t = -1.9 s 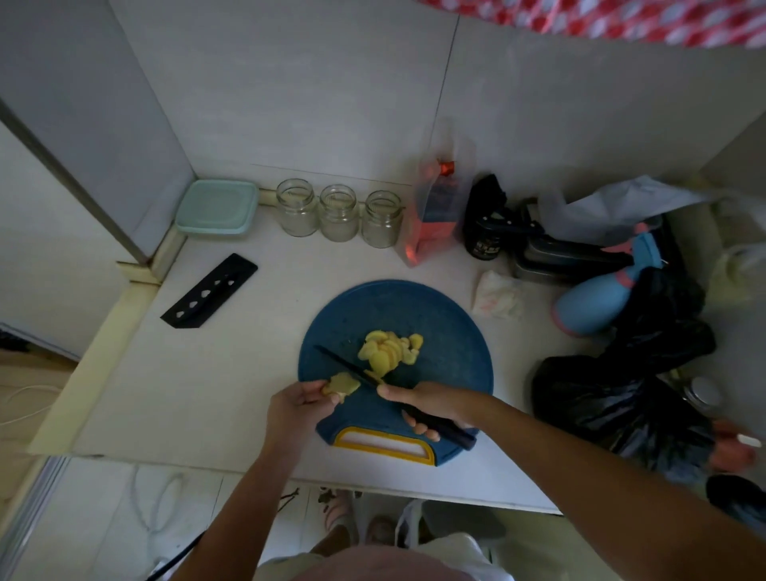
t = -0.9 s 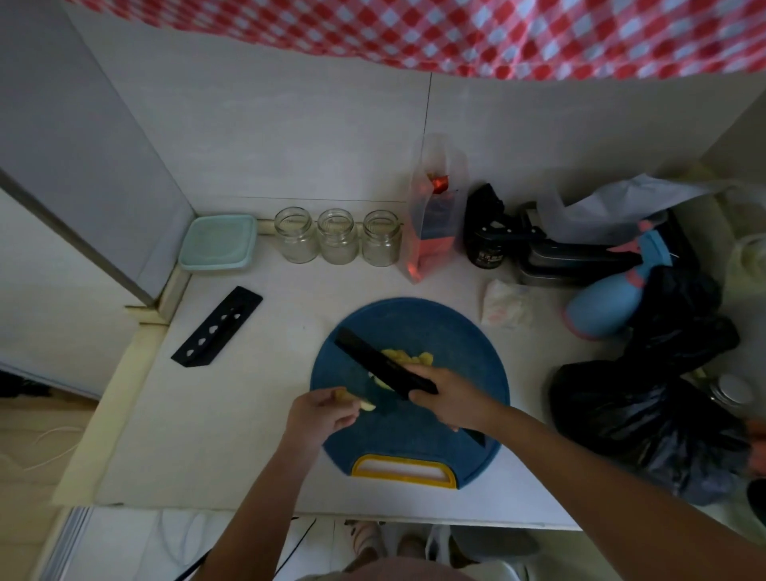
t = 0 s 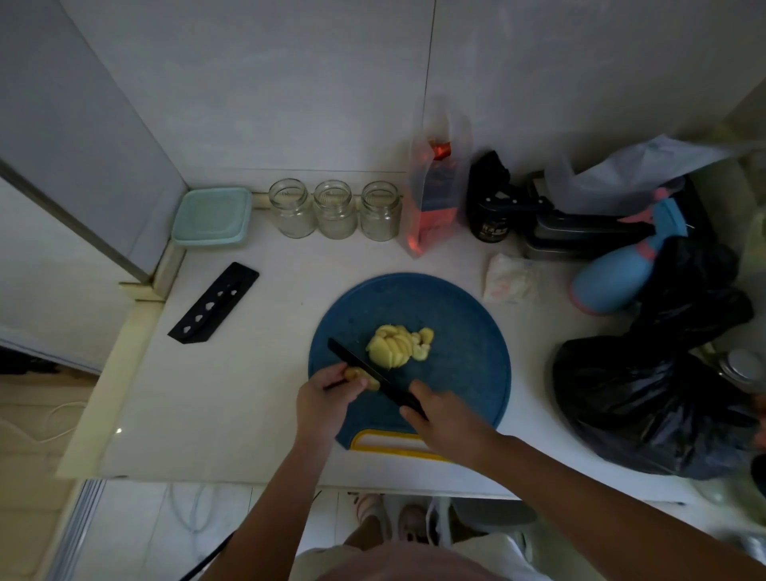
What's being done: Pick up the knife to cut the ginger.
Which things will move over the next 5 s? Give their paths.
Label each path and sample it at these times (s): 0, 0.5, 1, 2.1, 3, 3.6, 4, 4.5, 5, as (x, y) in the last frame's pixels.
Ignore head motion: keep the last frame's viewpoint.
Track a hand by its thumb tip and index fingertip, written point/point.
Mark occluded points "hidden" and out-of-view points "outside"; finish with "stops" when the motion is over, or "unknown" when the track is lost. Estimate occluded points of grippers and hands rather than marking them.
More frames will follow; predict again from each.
black kitchen knife: (393, 389) (388, 389) (393, 384) (389, 390) (378, 389) (375, 395) (372, 394) (370, 392) (365, 387)
right hand: (400, 404)/(408, 399) (396, 401)/(396, 393) (402, 394)/(406, 389) (395, 403)/(400, 403) (379, 398)/(386, 395) (378, 403)/(383, 402) (375, 405)/(378, 399) (372, 403)/(375, 397) (369, 397)/(374, 394)

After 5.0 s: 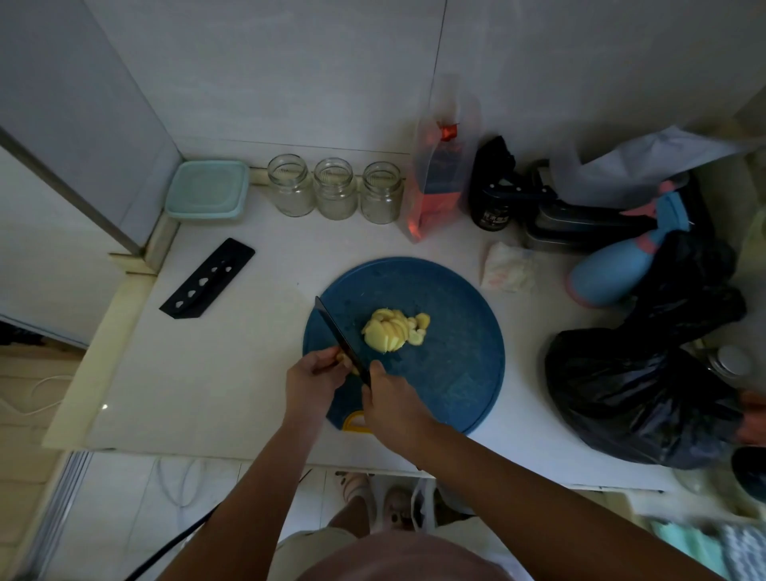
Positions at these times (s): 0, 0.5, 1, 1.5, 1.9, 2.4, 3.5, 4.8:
black kitchen knife: (360, 369) (355, 365) (362, 368) (364, 362) (376, 382) (378, 355) (392, 375) (388, 373)
piece of ginger: (346, 362) (342, 361) (354, 367) (360, 369) (361, 368) (357, 373) (361, 363) (361, 363)
right hand: (364, 379)/(369, 376) (357, 377)/(363, 375) (362, 376)/(376, 384) (364, 377)/(378, 381) (383, 395)/(393, 396) (378, 364)/(393, 346) (400, 385)/(408, 391) (394, 384)/(400, 385)

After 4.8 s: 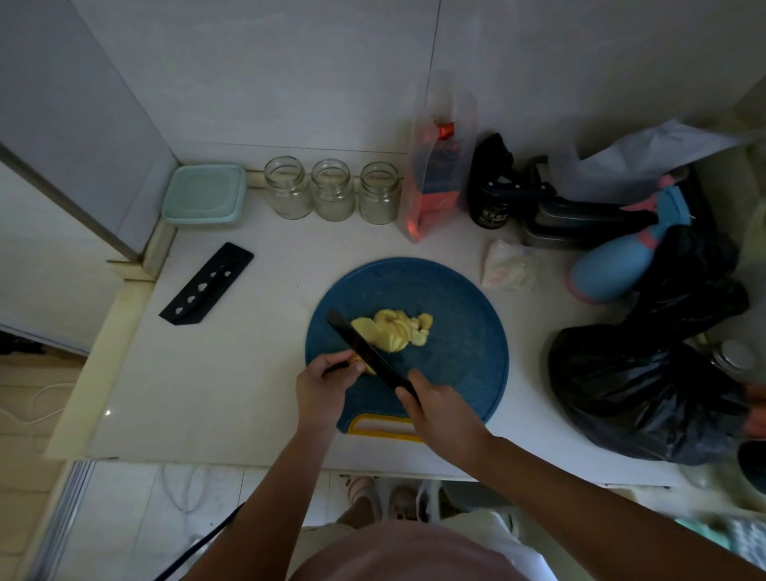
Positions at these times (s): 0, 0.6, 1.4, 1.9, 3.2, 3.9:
black kitchen knife: (390, 375) (384, 378) (380, 380) (377, 379) (378, 346) (382, 379)
right hand: (397, 386)/(403, 387) (388, 387)/(392, 377) (387, 387)/(391, 375) (384, 389)/(386, 377) (381, 355)/(390, 353) (389, 391)/(396, 394)

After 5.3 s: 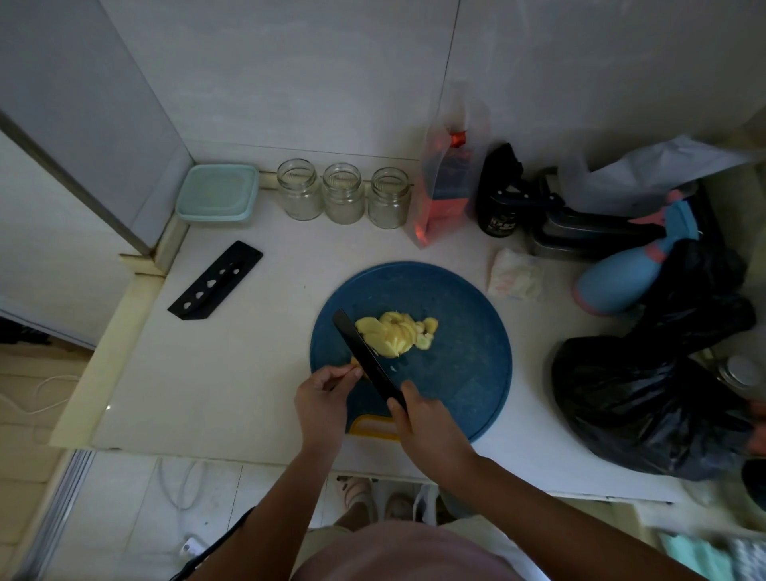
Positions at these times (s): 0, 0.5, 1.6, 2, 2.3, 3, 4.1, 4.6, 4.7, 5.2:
black kitchen knife: (383, 383) (379, 383) (368, 379) (380, 350) (390, 348) (382, 381) (378, 382) (372, 381) (372, 381) (368, 376)
right hand: (389, 396)/(393, 398) (384, 396)/(388, 396) (369, 385)/(375, 386) (383, 356)/(394, 354) (395, 359)/(404, 374) (391, 394)/(396, 402) (380, 393)/(385, 402) (376, 390)/(379, 398) (374, 389)/(376, 397) (373, 384)/(371, 384)

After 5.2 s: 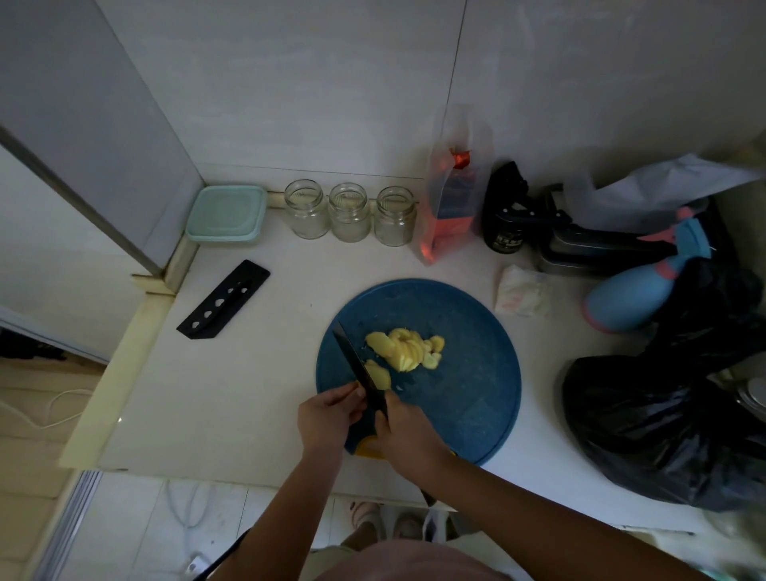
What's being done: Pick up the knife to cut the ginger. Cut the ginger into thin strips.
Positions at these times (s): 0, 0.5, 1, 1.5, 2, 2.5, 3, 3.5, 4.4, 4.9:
black kitchen knife: (373, 397) (362, 388) (363, 385) (427, 359) (461, 364) (459, 362) (466, 358) (467, 354) (478, 355) (475, 353)
piece of ginger: (359, 391) (360, 390) (361, 390) (363, 390) (372, 398) (372, 404) (393, 381) (379, 378) (386, 380) (386, 380)
left hand: (361, 392)/(361, 387) (359, 393)/(357, 386) (358, 395)/(358, 390) (363, 386)/(352, 381) (373, 398)/(365, 375) (366, 403)/(358, 393) (397, 390)/(388, 354) (382, 374)/(372, 353) (385, 355)/(387, 340) (385, 377)/(416, 346)
right hand: (378, 405)/(376, 405) (368, 396)/(367, 393) (369, 395)/(364, 381) (434, 382)/(437, 388) (467, 381)/(467, 379) (465, 381)/(464, 374) (468, 376)/(467, 374) (471, 373)/(471, 370) (477, 376)/(478, 366) (475, 374)/(476, 361)

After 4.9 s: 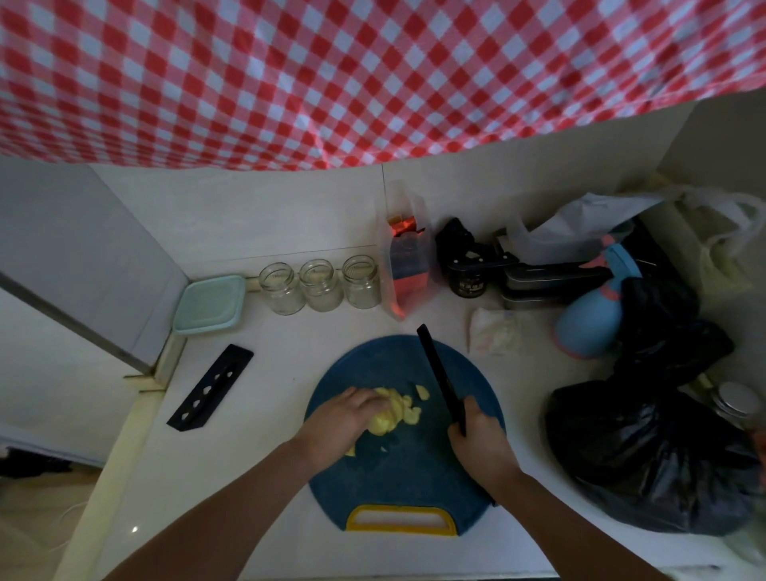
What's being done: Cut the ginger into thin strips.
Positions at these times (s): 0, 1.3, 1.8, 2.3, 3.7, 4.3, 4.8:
black kitchen knife: (452, 401) (453, 403) (471, 409) (500, 416) (493, 423) stops
stack of ginger slices: (384, 412) (384, 411) (432, 426) (453, 403) stops
left hand: (369, 440)/(391, 403) (377, 434)/(381, 417) (441, 426)/(436, 413) (450, 388)/(440, 365) (471, 421)/(458, 403) (465, 396)/(449, 389) (476, 395)/(441, 375)
right hand: (455, 423)/(454, 409) (453, 423)/(454, 408) (477, 427)/(476, 419) (504, 435)/(504, 428) (501, 439)/(497, 427) stops

